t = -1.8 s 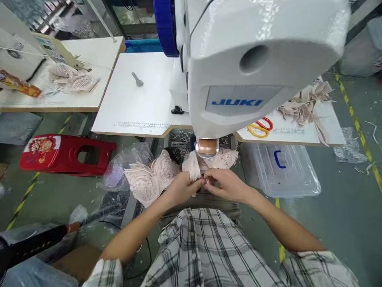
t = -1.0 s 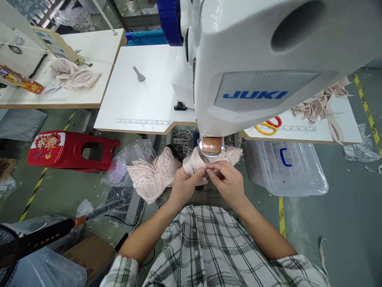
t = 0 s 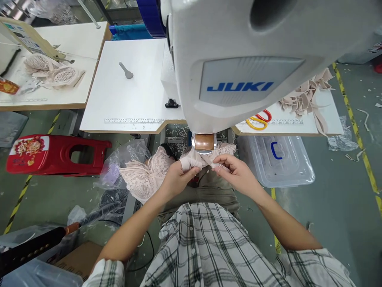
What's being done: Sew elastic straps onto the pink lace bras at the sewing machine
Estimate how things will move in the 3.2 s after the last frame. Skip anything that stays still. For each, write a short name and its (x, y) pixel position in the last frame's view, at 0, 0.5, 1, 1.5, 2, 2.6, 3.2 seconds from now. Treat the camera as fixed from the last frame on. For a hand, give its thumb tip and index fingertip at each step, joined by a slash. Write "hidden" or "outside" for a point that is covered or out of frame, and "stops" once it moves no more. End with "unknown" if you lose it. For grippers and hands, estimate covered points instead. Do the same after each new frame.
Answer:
pink lace bra: (201, 159) (205, 162) (206, 162) (205, 162) (204, 163) (201, 162) (189, 145)
left hand: (201, 167)/(199, 174) (207, 172)/(208, 176) (211, 168)/(209, 175) (210, 170)/(211, 175) (211, 165)/(205, 171) (173, 164)/(189, 152) (198, 166)/(207, 148)
right hand: (214, 167)/(213, 164) (217, 170)/(218, 170) (213, 168)/(213, 172) (213, 169)/(215, 174) (212, 169)/(208, 172) (217, 162)/(213, 161) (215, 143)/(226, 139)

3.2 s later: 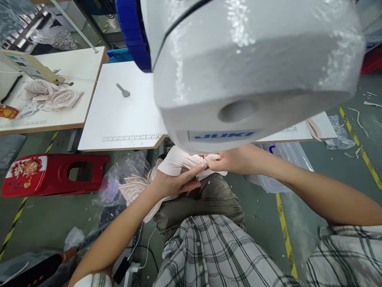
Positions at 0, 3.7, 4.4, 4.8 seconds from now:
pink lace bra: (186, 163) (189, 166) (219, 182) (212, 179)
left hand: (197, 182)/(204, 165) (203, 173)/(199, 156) (228, 215)/(225, 189) (210, 184)/(207, 197)
right hand: (212, 160)/(222, 157) (216, 139)/(215, 131) (229, 175)/(222, 178) (211, 188)/(212, 194)

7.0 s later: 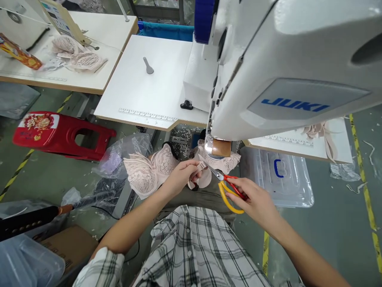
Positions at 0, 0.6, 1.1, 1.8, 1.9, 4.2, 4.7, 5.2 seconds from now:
pink lace bra: (204, 171) (199, 166) (198, 166) (218, 181) (226, 177) (197, 156) (201, 154) (205, 153)
red and yellow scissors: (227, 185) (219, 182) (219, 182) (279, 131) stops
left hand: (202, 167)/(200, 175) (203, 162)/(199, 173) (200, 160)/(196, 173) (218, 176)/(209, 185) (211, 168)/(207, 171) (212, 167)/(214, 156) (213, 164)/(217, 147) (219, 165)/(224, 147)
right hand: (230, 191)/(226, 181) (221, 190)/(219, 177) (219, 187)/(216, 177) (219, 171)/(216, 170) (228, 165)/(231, 169) unknown

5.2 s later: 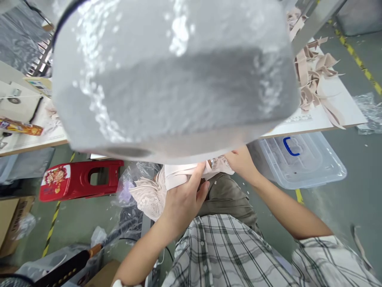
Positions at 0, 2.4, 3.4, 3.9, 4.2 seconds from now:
pink lace bra: (188, 171) (210, 169) (225, 165) stops
pink lace bra: (149, 195) (155, 197) (261, 226) (239, 211) (233, 207)
pink elastic strap: hidden hidden hidden (251, 79) (253, 107)
left hand: (204, 180)/(203, 161) (160, 191)/(163, 193) (228, 186)/(223, 192) (223, 189)/(220, 197) (225, 188)/(228, 182)
right hand: (215, 141)/(213, 143) (209, 164)/(209, 155) (249, 109)/(252, 114) (246, 82)/(252, 81) (244, 103)/(257, 104)

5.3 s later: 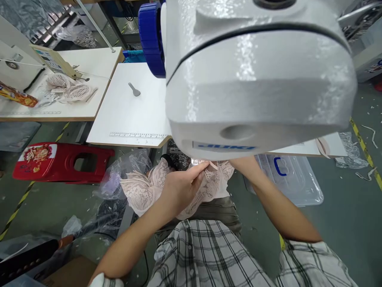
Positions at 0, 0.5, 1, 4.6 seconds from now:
pink lace bra: (204, 190) (213, 197) (212, 182) (210, 190)
left hand: (200, 172)/(207, 162) (215, 185)/(226, 176) (208, 184)/(218, 179) (203, 170)/(210, 166)

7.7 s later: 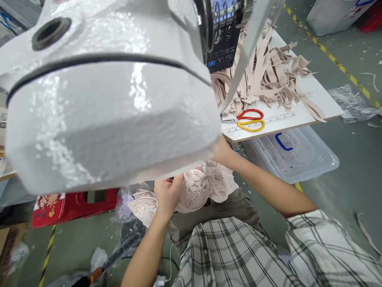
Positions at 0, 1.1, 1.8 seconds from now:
pink lace bra: (202, 185) (254, 215) (211, 184)
pink elastic strap: hidden (220, 147) (260, 171)
left hand: (181, 169)/(178, 177) (228, 202)/(229, 215) (178, 182)/(178, 179)
right hand: (192, 140)/(190, 140) (219, 152)/(221, 152) (283, 133)/(288, 140)

